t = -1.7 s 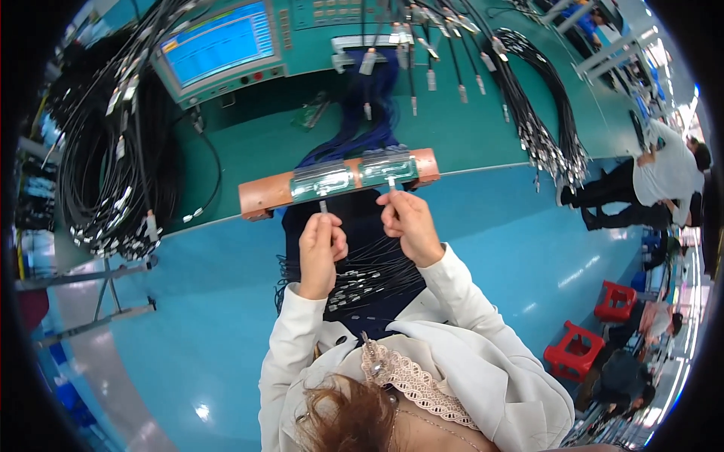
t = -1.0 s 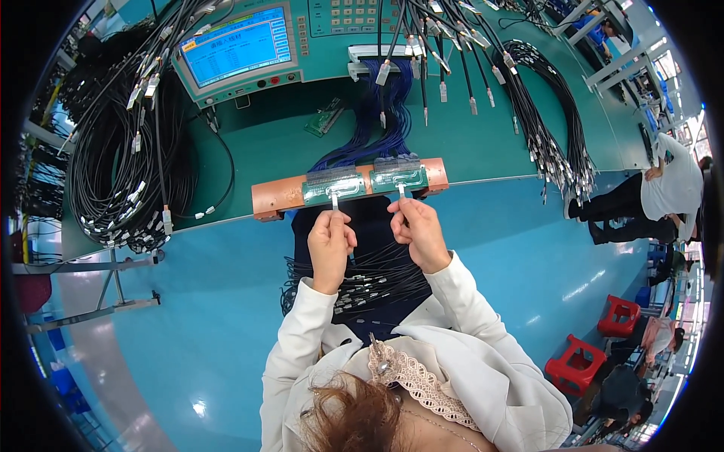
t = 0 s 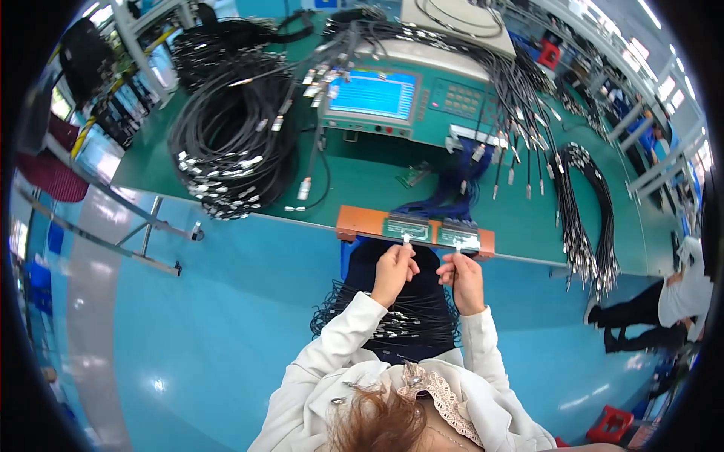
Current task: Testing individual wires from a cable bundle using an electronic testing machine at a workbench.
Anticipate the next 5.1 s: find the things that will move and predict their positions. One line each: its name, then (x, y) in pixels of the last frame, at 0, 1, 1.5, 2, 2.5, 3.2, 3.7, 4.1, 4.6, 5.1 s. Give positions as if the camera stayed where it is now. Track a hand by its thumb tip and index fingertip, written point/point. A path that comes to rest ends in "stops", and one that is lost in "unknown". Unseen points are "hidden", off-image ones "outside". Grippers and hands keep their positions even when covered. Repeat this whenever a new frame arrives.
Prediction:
black cable with metal connectors: hidden (181, 160) (290, 364) (365, 347) (388, 372) (392, 356) (385, 369) (393, 368) stops
left hand: (409, 247)/(413, 255) (160, 140)/(167, 144) (237, 316)/(254, 306) (88, 284)/(94, 260) (390, 280)/(392, 270) (178, 298)/(184, 290) (373, 272)/(379, 277) (402, 264)/(411, 272) (400, 259)/(409, 266) (403, 254)/(411, 261)
right hand: (458, 253)/(445, 258) (362, 269)/(357, 271) (292, 244)/(284, 258) (451, 337)/(443, 341) (455, 272)/(450, 275) (556, 320)/(552, 315) (455, 269)/(445, 274) (460, 262)/(448, 266) (460, 260)/(449, 264) unknown

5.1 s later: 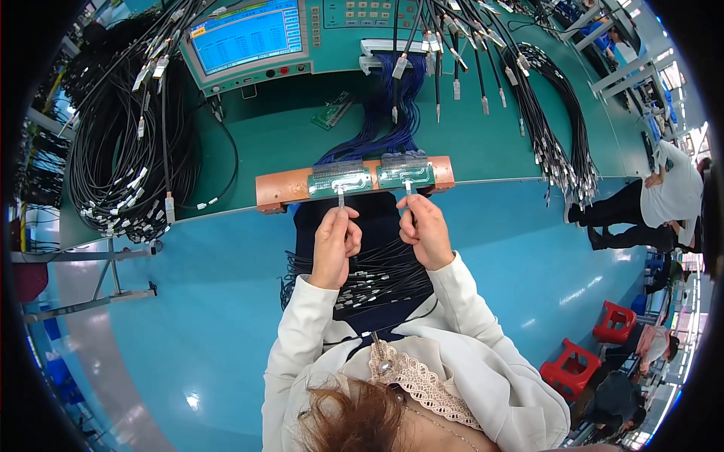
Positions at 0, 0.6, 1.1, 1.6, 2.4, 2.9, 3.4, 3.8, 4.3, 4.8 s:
black cable with metal connectors: (373, 334) (372, 333) (352, 332) (352, 332) (352, 332) (352, 332) (368, 331) (370, 338) (417, 334) (368, 349)
black cable with metal connectors: hidden hidden hidden (90, 211) (336, 349) (359, 348) (372, 341) (372, 348) (392, 295) (348, 351)
left hand: (343, 211)/(355, 217) (341, 206)/(353, 210) (186, 224)/(191, 222) (71, 198)/(74, 203) (96, 353)/(98, 346) (281, 246)/(287, 235) (356, 247)/(364, 258) (373, 273)/(384, 268) (220, 301)/(216, 263) (206, 259)/(221, 251)

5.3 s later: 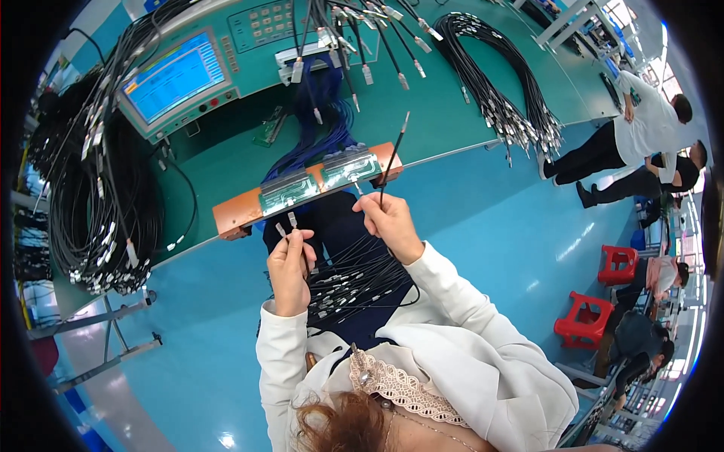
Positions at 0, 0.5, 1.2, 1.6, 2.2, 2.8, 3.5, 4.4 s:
black cable with metal connectors: (354, 345) (352, 338) (358, 336) (359, 335) (361, 336) (358, 332) (349, 323) (334, 334)
left hand: (296, 232)/(312, 235) (296, 229)/(312, 235) (300, 221)/(314, 227) (301, 222)/(315, 227) (302, 218)/(315, 224) (301, 218)/(312, 222) (254, 249)/(264, 245) (177, 319)/(187, 312)
right hand: (364, 199)/(358, 211) (359, 199)/(358, 207) (361, 191)/(357, 203) (362, 190)/(358, 203) (362, 190)/(358, 202) (359, 188)/(355, 200) (411, 181)/(402, 181) (509, 175)/(484, 163)

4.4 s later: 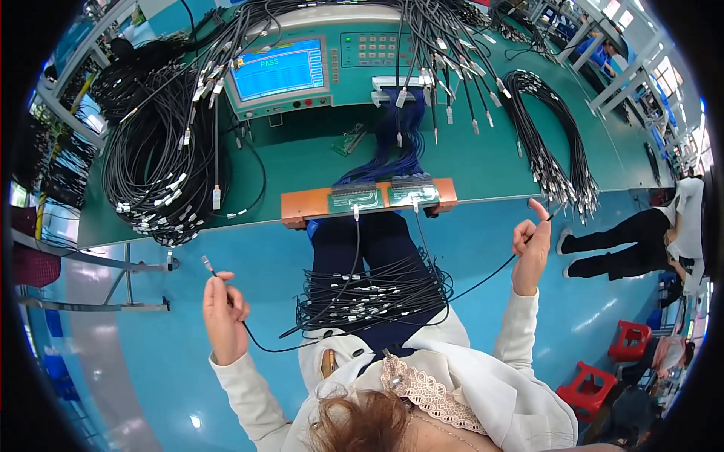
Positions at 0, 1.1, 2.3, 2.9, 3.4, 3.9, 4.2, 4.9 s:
black cable with metal connectors: (368, 328) (361, 328) (384, 322) (386, 317) (386, 316) (385, 317) (386, 313) (370, 315)
left hand: (214, 281)/(226, 278) (236, 290)/(244, 284) (363, 230)/(374, 236) (354, 225)/(367, 230) (353, 225)/(367, 231) (354, 221)/(367, 229) (354, 222)/(364, 229) (287, 233)/(290, 231)
right hand: (544, 222)/(525, 208) (461, 237)/(449, 239) (418, 215)/(408, 227) (418, 215)/(408, 227) unknown

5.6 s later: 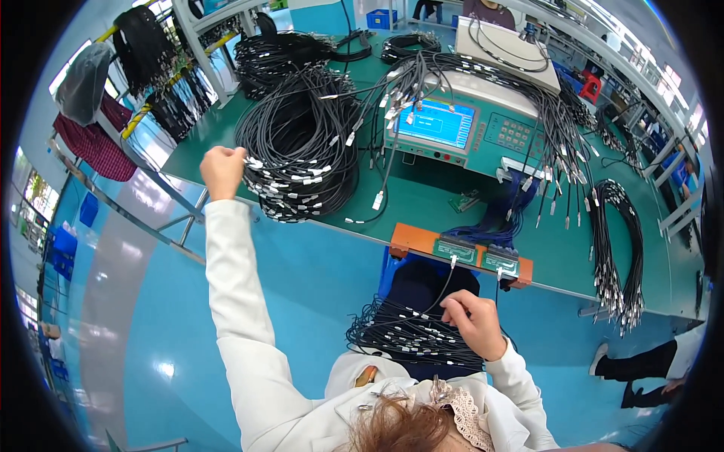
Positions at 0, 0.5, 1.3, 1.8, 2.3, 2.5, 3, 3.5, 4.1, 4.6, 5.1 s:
black cable with metal connectors: (424, 345) (424, 345) (424, 345) (429, 366) (430, 362) (430, 362) hidden hidden hidden hidden hidden
black cable with metal connectors: (249, 165) (389, 365) (456, 348) (428, 382) (425, 375) (440, 365) (438, 359) (437, 355) (434, 353) (436, 353) (440, 349)
left hand: (241, 148)/(236, 154) (312, 325)/(318, 325) (198, 262)/(202, 264) (437, 299)/(433, 299) (245, 281)/(245, 279) (243, 267)/(249, 263) (445, 286)/(453, 293) (445, 282)/(452, 291) (447, 272)/(454, 282) stops
right hand: (451, 303)/(447, 306) (453, 234)/(422, 240) (604, 342)/(599, 337) (491, 295)/(494, 299) (579, 339)/(583, 333) (566, 322)/(567, 311) (495, 291)/(487, 293) (498, 286)/(488, 290) stops

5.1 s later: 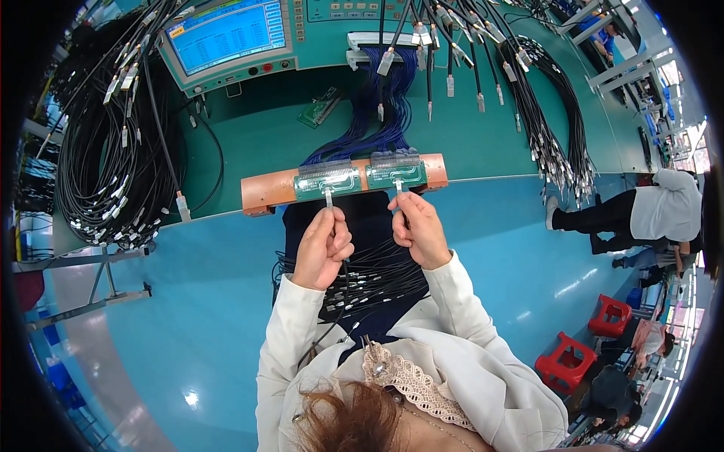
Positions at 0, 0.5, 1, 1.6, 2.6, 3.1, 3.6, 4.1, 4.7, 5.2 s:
black cable with metal connectors: (353, 328) (359, 321) (317, 336) (269, 430) (269, 430) (269, 430) (269, 430) (269, 430) (348, 331) (357, 310)
black cable with metal connectors: hidden hidden hidden (95, 203) (131, 297) (160, 308) (271, 346) (283, 337) (349, 352) (353, 328)
left hand: (327, 211)/(341, 217) (329, 207)/(341, 217) (330, 204)/(342, 210) (80, 182)/(73, 193) (102, 325)/(110, 319) (131, 383)/(143, 379) (200, 355)/(211, 348) (165, 349)/(166, 337) (334, 243)/(335, 237) (185, 318)/(184, 308)

